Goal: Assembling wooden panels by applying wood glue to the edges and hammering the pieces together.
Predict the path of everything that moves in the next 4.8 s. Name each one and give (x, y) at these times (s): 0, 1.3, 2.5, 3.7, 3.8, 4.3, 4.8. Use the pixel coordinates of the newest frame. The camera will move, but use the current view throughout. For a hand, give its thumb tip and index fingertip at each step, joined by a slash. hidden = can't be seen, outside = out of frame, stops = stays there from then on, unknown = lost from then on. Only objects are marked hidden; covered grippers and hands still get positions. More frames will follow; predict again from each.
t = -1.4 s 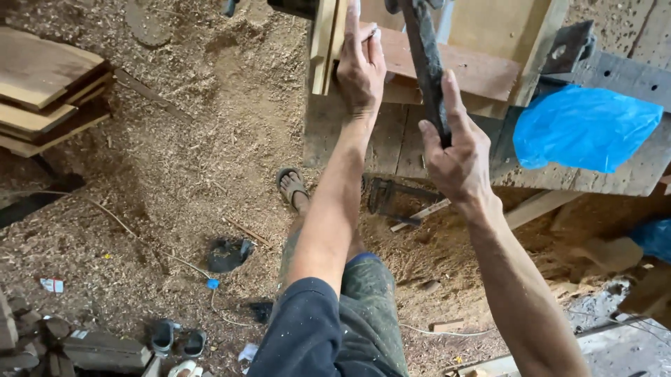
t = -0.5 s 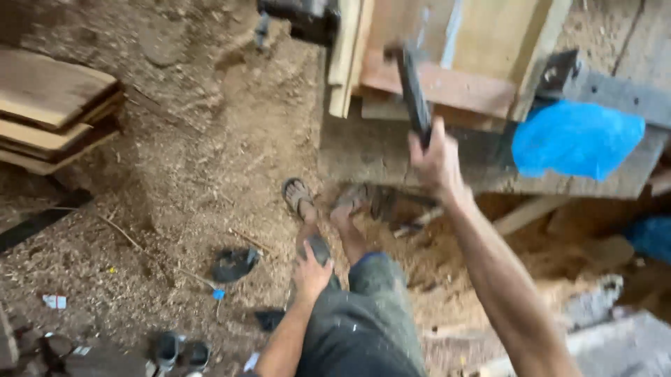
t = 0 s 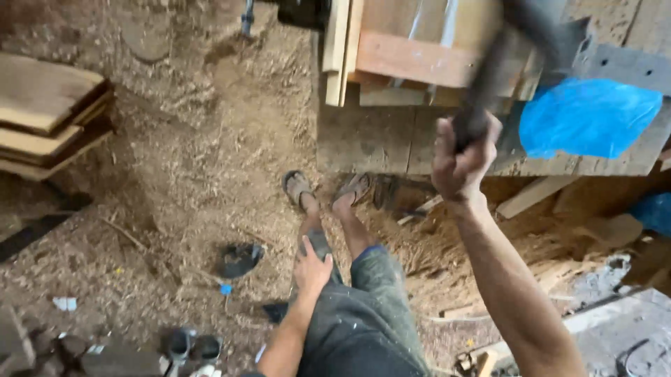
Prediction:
claw hammer with dark handle: (491, 68) (499, 218) (563, 150) outside (595, 185) (521, 106) (586, 218)
left hand: (329, 257)/(305, 240) (450, 129)/(462, 118) (501, 75)/(502, 76) unknown
right hand: (435, 120)/(449, 114) (473, 249)/(489, 233) (537, 195)/(559, 176) (590, 180)/(597, 175) (536, 176)/(542, 175) (496, 145)/(502, 149) (523, 213)/(534, 209)

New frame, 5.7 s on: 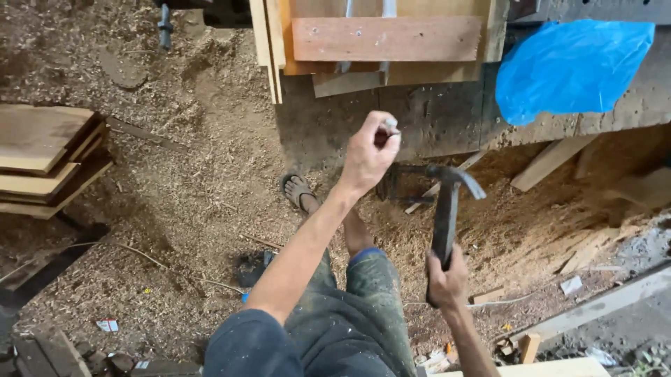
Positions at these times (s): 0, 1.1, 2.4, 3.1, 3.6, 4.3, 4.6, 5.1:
claw hammer with dark handle: (447, 218) (377, 77) (372, 71) (416, 86) (509, 216) (471, 164) (476, 67) (635, 113)
left hand: (397, 137)/(396, 125) (339, 47)/(310, 32) (313, 86)/(303, 52) (320, 93)/(308, 62) (377, 116)/(373, 115) (398, 66)/(403, 51) (405, 20)/(402, 21) (347, 6)/outside
right hand: (426, 250)/(432, 252) (391, 148)/(405, 97) (382, 135)/(397, 128) (384, 140)/(403, 130) (461, 240)/(462, 236) (457, 213)/(466, 201) (466, 137)/(507, 85) (569, 101)/(603, 87)

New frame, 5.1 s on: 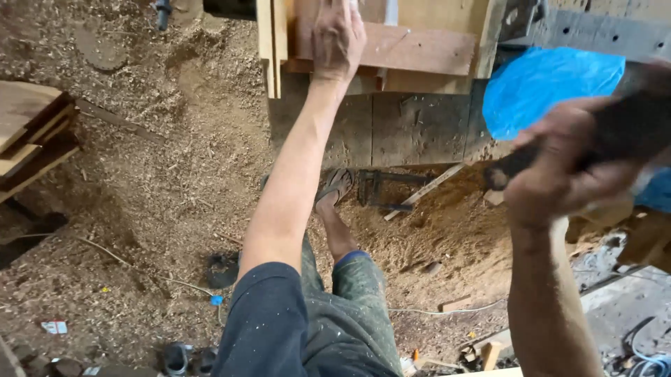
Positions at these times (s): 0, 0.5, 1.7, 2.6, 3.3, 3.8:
claw hammer with dark handle: (619, 128) (512, 115) (430, 248) (487, 170) (638, 98) (476, 66)
left hand: (348, 8)/outside (333, 5)/outside (375, 187)/(374, 181) (443, 35)/outside (371, 6)/outside (370, 21)/outside
right hand: (561, 112)/(591, 102) (466, 127)/(471, 126) (411, 257)/(406, 265) (470, 219)/(505, 188) (554, 134)/(590, 133) (466, 124)/(482, 124)

